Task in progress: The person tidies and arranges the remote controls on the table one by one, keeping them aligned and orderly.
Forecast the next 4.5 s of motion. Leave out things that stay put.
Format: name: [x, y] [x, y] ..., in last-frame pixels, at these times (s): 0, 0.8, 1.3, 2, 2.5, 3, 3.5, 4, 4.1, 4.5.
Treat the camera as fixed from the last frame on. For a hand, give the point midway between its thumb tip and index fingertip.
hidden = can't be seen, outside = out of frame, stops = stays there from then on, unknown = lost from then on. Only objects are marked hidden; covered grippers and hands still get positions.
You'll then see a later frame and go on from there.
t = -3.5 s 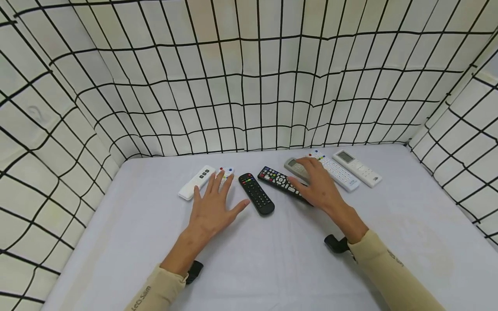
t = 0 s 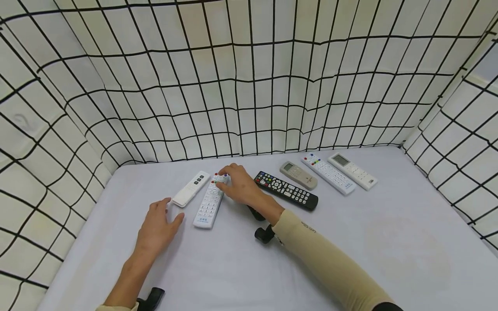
slim white remote with three dark buttons: [191, 188] [191, 188] [191, 188] [191, 188] [191, 189] [191, 191] [187, 190] [180, 196] [178, 197] [173, 203]
left hand: [167, 207] [167, 206] [166, 205] [169, 204] [170, 204] [172, 206] [170, 207] [164, 214] [163, 215] [159, 220]
right hand: [208, 179] [202, 177] [200, 177] [198, 177] [196, 178] [196, 179] [190, 174] [181, 179] [180, 180] [175, 186]

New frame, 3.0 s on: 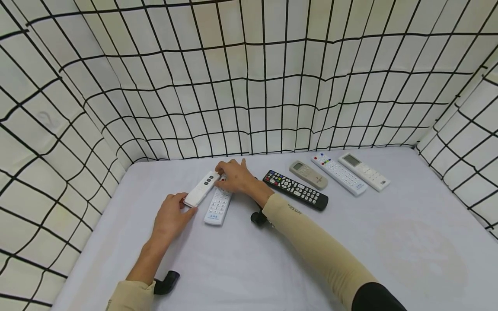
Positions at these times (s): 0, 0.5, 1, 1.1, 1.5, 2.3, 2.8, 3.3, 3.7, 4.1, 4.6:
slim white remote with three dark buttons: [202, 188] [198, 188] [191, 193] [190, 194] [185, 199] [182, 203] stops
left hand: [183, 203] [181, 204] [176, 210] [174, 211] [171, 216] [168, 219] [168, 220] [169, 219] [169, 215] [181, 203] [203, 203]
right hand: [207, 177] [200, 172] [192, 176] [191, 178] [186, 183] [182, 187] [182, 188] [182, 187] [187, 179] [200, 171] [218, 162]

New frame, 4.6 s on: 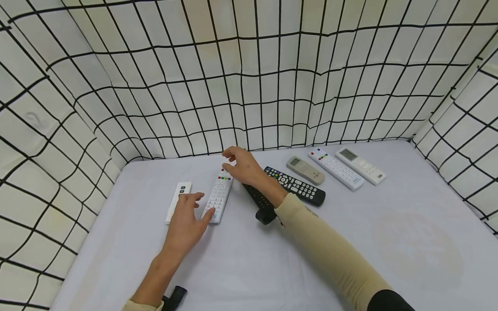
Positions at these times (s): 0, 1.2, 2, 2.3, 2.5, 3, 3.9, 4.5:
white TV remote with colored buttons: [219, 195] [219, 194] [218, 194] [217, 194] [217, 194] [214, 192] [206, 197] [204, 199]
left hand: [199, 202] [204, 209] [203, 211] [204, 211] [203, 211] [202, 211] [193, 216] [192, 218]
right hand: [214, 160] [225, 164] [222, 167] [221, 168] [221, 167] [217, 165] [208, 174] [205, 176]

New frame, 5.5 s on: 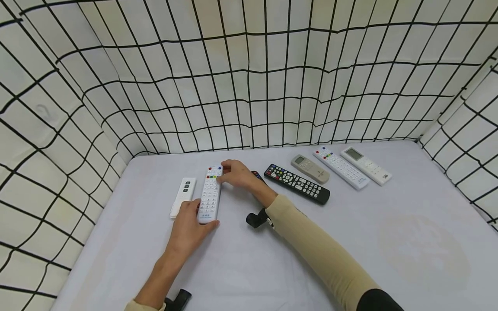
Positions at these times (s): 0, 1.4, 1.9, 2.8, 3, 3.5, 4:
left hand: [200, 211] [199, 211] [202, 202] [228, 195] [232, 193] [236, 189] [238, 186]
right hand: [211, 171] [212, 171] [220, 167] [241, 166] [246, 167] [256, 171] [262, 179]

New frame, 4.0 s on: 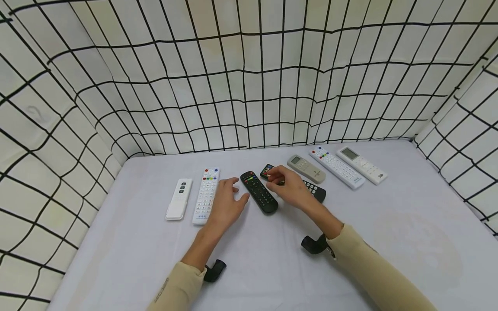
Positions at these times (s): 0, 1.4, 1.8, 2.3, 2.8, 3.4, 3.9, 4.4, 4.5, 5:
short rounded black remote: [259, 192] [259, 192] [259, 192] [259, 192] [254, 193] [248, 196] [243, 195] [240, 197] stops
right hand: [258, 179] [260, 200] [260, 202] [259, 201] [252, 202] [243, 205] [238, 206] [234, 206] stops

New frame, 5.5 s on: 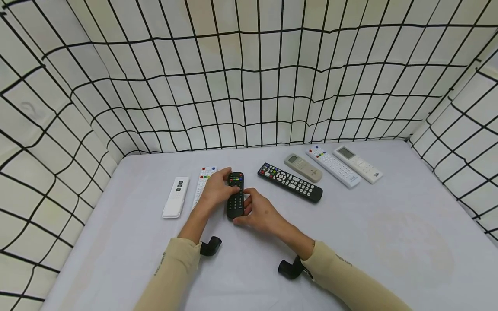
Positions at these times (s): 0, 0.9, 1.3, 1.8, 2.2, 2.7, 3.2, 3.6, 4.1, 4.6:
left hand: [224, 178] [225, 179] [227, 173] [243, 171] [250, 171] [255, 170] stops
right hand: [229, 205] [230, 206] [238, 202] [259, 193] [277, 187] [296, 183] [304, 185] [304, 189] [305, 194] [303, 194]

